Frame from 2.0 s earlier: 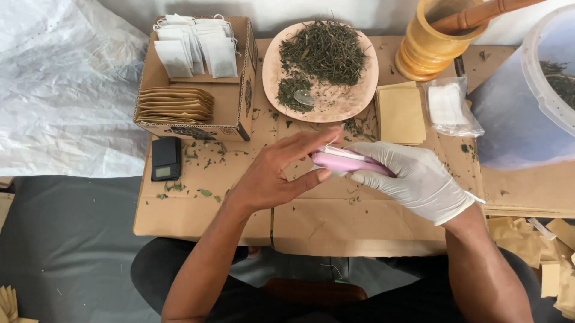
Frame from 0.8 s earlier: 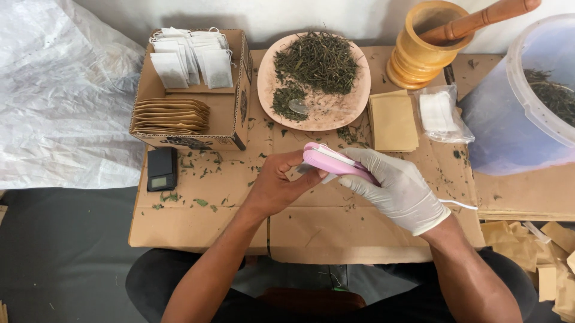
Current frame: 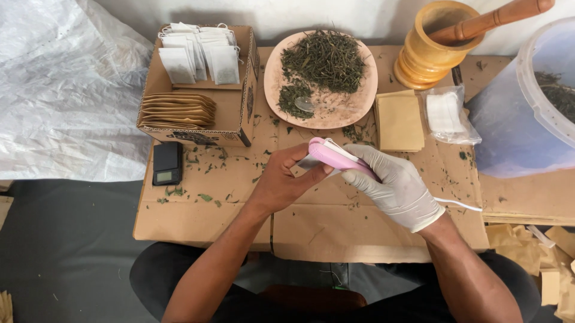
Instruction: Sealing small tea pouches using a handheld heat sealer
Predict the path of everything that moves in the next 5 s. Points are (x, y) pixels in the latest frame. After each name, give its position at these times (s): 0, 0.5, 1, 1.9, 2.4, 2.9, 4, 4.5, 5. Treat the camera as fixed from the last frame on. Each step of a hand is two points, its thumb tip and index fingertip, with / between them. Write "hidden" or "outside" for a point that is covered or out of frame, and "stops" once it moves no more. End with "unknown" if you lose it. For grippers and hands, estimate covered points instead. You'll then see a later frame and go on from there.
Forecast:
pink handheld heat sealer: (342, 158) (341, 161) (340, 159) (341, 153) (344, 150) (350, 147) (351, 144) (345, 151) (341, 154)
white filled tea bag: (318, 164) (318, 165) (314, 163) (317, 162) (323, 161) (326, 157) (335, 159) (326, 162) (322, 164)
left hand: (334, 168)/(337, 155) (335, 171)/(338, 161) (334, 172)/(337, 162) (337, 170)/(340, 160) (335, 165)/(332, 166) (336, 167)/(333, 160) (323, 156)/(332, 159) (329, 162)/(332, 161) (332, 163)/(337, 159)
right hand: (345, 171)/(345, 147) (339, 174)/(340, 149) (338, 171)/(340, 147) (343, 160)/(340, 144) (351, 155)/(341, 156) (357, 152)/(346, 154) (358, 152)/(348, 149) (347, 162)/(350, 144) (341, 166)/(345, 145)

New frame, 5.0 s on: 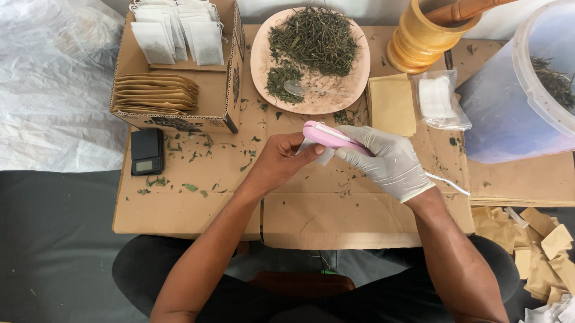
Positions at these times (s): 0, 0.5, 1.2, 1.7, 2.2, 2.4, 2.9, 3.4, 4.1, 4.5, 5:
pink handheld heat sealer: (335, 139) (334, 141) (333, 141) (334, 142) (334, 141) (334, 142) (329, 142) (329, 143) (332, 138) (355, 135) (340, 153)
white filled tea bag: (315, 150) (313, 151) (313, 151) (313, 152) (312, 151) (312, 151) (310, 149) (310, 150) (303, 140) (287, 120) (284, 116)
left hand: (326, 149)/(331, 145) (329, 152)/(333, 145) (326, 156)/(329, 150) (327, 155)/(330, 149) (326, 155)/(329, 150) (326, 155)/(330, 151) (321, 151)/(325, 146) (321, 151)/(323, 149) (317, 144)/(320, 139) (298, 122)/(298, 130) (298, 117)/(292, 132)
right hand: (335, 151)/(339, 129) (334, 153)/(337, 132) (335, 151)/(337, 131) (336, 151)/(338, 130) (333, 152)/(336, 130) (334, 151)/(336, 130) (328, 151)/(331, 131) (328, 151)/(331, 131) (336, 151)/(338, 126) (354, 150)/(357, 121) (337, 169)/(338, 141)

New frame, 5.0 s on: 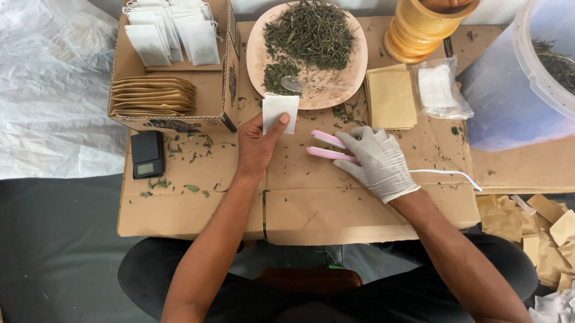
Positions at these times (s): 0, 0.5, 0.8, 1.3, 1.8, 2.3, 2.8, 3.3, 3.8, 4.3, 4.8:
pink handheld heat sealer: (338, 148) (347, 150) (351, 153) stops
white filled tea bag: (280, 113) (284, 114) (280, 113) (278, 113) (280, 113) (287, 117) (315, 143) (316, 137) (314, 140) (393, 92) hidden
brown kraft paper pouch: (392, 98) (392, 98) (392, 98) (392, 98) (394, 98) (422, 43) (328, 123) (316, 145) (314, 159) (304, 138) (310, 142)
left hand: (294, 113)/(290, 128) (298, 114)/(294, 128) (289, 115)/(290, 122) (285, 114)/(288, 117) (290, 113)/(292, 119) (293, 122)/(296, 118) (317, 150)/(323, 143) (317, 144)/(324, 141) (320, 148)/(302, 159) (302, 135)/(293, 149) (319, 154)/(301, 164)
right hand: (337, 163)/(337, 136) (339, 167)/(340, 130) (354, 147)/(359, 121) (392, 134)/(390, 100) (397, 124)/(396, 105) (453, 26)/(450, 26) (349, 111)/(354, 62) (346, 128)/(341, 97) (333, 150)/(321, 137) (395, 99)/(386, 96) (331, 147)/(332, 143)

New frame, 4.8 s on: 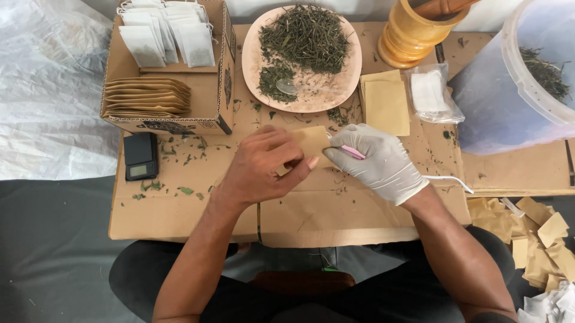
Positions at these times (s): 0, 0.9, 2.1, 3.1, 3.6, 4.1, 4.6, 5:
brown kraft paper pouch: (307, 146) (312, 163) (324, 159) (324, 179) (324, 164) (327, 166) (329, 167) (318, 153)
left hand: (316, 157)/(298, 167) (309, 152)/(303, 160) (336, 197)/(332, 123) (339, 212)/(335, 144) (341, 204)/(338, 133) (326, 187)/(341, 132) (329, 181)/(349, 139) (327, 174)/(325, 123)
right hand: (327, 151)/(328, 147) (316, 155)/(324, 161) (349, 154)/(329, 153) (325, 180)/(312, 161) (331, 167)/(319, 170) (343, 168)/(352, 170) (338, 166)/(331, 159) (338, 145)/(343, 129)

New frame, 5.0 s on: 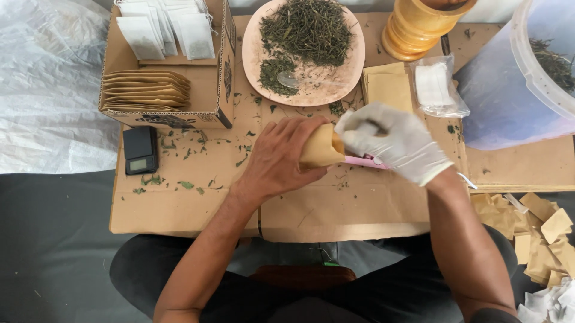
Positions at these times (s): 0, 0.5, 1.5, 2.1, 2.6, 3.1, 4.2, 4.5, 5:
white filled tea bag: (352, 128) (366, 128) (342, 116) (335, 124) (329, 133) hidden hidden hidden hidden
brown kraft paper pouch: (320, 147) (322, 149) (316, 139) (313, 134) (311, 137) (314, 138) (320, 138) (321, 130) (318, 115)
left hand: (329, 169)/(326, 117) (337, 173)/(324, 121) (333, 164)/(313, 103) (329, 153)/(313, 101) (330, 152)/(317, 108) (335, 153)/(322, 114) (281, 122)/(309, 111) (300, 132)/(294, 93) (302, 130)/(306, 118)
right hand: (340, 139)/(345, 123) (374, 125)/(374, 117) (341, 122)/(343, 109) (336, 129)/(339, 119) (332, 143)/(321, 132) (320, 155)/(317, 142) (330, 163)/(317, 141) (336, 147)/(322, 130) (363, 124)/(364, 98)

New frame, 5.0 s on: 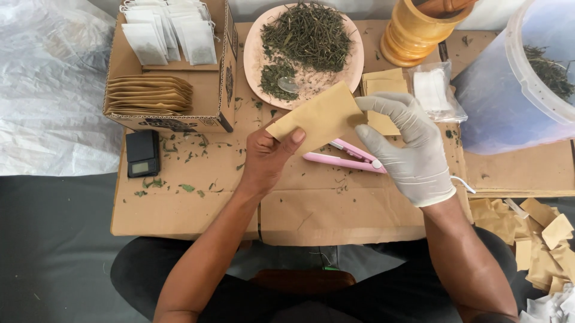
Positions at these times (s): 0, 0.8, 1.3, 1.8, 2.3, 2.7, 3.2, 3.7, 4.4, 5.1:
brown kraft paper pouch: (317, 118) (316, 159) (308, 154) (317, 140) (320, 154) (317, 159) (315, 166) (310, 173) (308, 182) (317, 190)
left hand: (301, 133)/(305, 121) (322, 154)/(321, 132) (304, 130)/(302, 131) (316, 142)/(311, 109) (312, 144)/(309, 151) (309, 139)/(308, 143) (307, 142)/(307, 135) (295, 141)/(299, 130) (293, 144)/(299, 140) (305, 162)/(321, 164)
right hand: (361, 127)/(361, 102) (333, 152)/(343, 160) (304, 168)/(305, 161) (311, 165)/(312, 157) (316, 152)/(323, 158) (310, 146)/(310, 143) (318, 141)/(313, 132) (326, 147)/(319, 134) (331, 155)/(326, 153) (321, 162)/(322, 162)

